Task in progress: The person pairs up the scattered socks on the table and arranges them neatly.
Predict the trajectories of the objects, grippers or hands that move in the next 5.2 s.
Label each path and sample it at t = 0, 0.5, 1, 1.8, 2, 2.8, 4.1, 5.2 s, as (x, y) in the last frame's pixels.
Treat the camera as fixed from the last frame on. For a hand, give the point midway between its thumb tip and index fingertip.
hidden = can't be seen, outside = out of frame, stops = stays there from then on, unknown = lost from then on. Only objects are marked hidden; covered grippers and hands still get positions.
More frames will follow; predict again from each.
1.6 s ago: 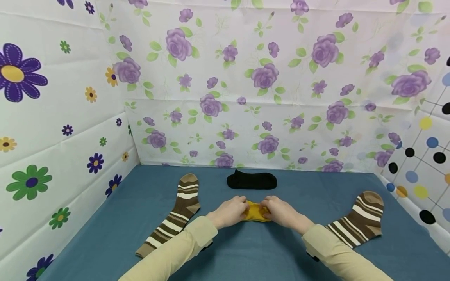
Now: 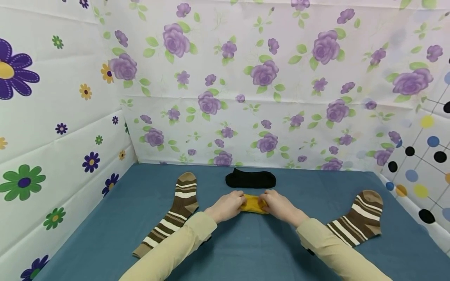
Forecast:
brown striped sock: (358, 222) (358, 222) (358, 222) (358, 222) (358, 222) (358, 222) (358, 222) (369, 225)
left hand: (241, 205) (240, 199) (240, 196) (246, 188) (251, 190) (279, 201) (305, 226) (311, 239)
right hand: (257, 204) (256, 199) (256, 195) (274, 182) (281, 181) (311, 178) (351, 186) (359, 195)

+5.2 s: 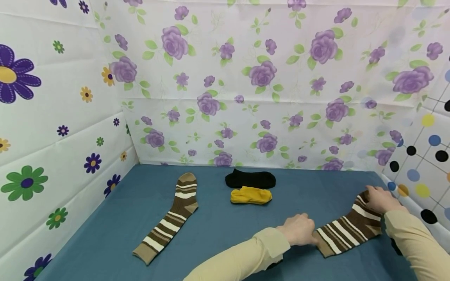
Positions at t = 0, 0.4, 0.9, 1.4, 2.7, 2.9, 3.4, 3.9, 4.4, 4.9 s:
brown striped sock: (357, 224) (358, 224) (359, 226) (355, 228) (335, 214) (330, 211) (318, 211) (307, 212) (295, 212) (283, 215)
left hand: (310, 239) (310, 240) (313, 234) (308, 218) (286, 200) (281, 197) (270, 193) (259, 192) (249, 191) (239, 191)

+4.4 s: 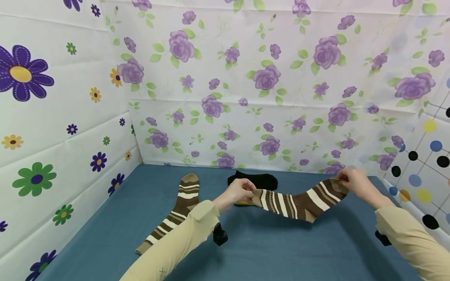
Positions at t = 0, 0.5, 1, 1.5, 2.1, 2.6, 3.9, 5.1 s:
brown striped sock: (302, 205) (291, 208) (283, 212) (274, 216) (266, 218) (261, 221) stops
left hand: (252, 192) (241, 192) (233, 192) (226, 193) (218, 194) (212, 196) (214, 200) (205, 192)
right hand: (332, 180) (324, 184) (317, 188) (309, 192) (303, 197) (297, 201) (295, 205) (294, 198)

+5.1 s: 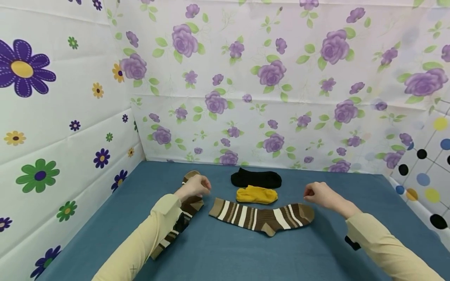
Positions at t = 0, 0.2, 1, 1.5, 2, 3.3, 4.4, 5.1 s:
left hand: (208, 189) (204, 187) (182, 191) (172, 198) (166, 206) (167, 216) (166, 210) (150, 219)
right hand: (299, 197) (298, 194) (279, 187) (262, 188) (244, 190) (199, 198) (197, 203) (206, 181)

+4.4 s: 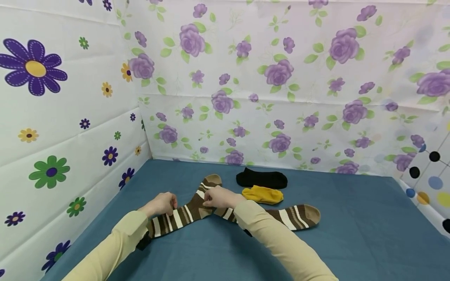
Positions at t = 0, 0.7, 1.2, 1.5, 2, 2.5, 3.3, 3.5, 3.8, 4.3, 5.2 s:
brown striped sock: (194, 210) (195, 209) (195, 210) (195, 210) (195, 210) (195, 210) (196, 210) (195, 210) (194, 208) (196, 200) (206, 187)
left hand: (172, 209) (156, 217) (150, 222) (151, 222) (150, 222) (151, 222) (152, 221) (151, 218) (149, 211) (152, 197) (163, 181)
right hand: (203, 202) (211, 180) (210, 180) (211, 181) (210, 178) (211, 181) (214, 177) (214, 174) (216, 171) (222, 168) (236, 163)

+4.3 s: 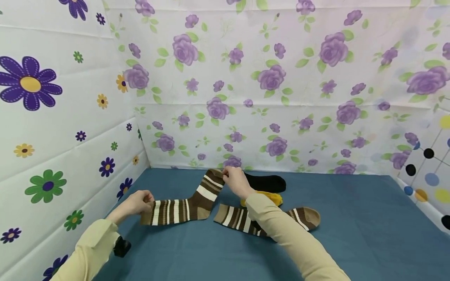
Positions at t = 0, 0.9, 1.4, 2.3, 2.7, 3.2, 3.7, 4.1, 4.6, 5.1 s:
brown striped sock: (195, 207) (204, 193) (210, 190) (228, 187) (232, 187) (236, 189) (240, 191) (245, 192) (251, 196) (255, 201)
left hand: (150, 205) (161, 189) (168, 184) (186, 179) (189, 178) (194, 177) (197, 177) (200, 177) (206, 179) (211, 180)
right hand: (220, 173) (233, 167) (241, 164) (260, 163) (266, 164) (271, 166) (277, 170) (283, 173) (291, 176) (297, 185)

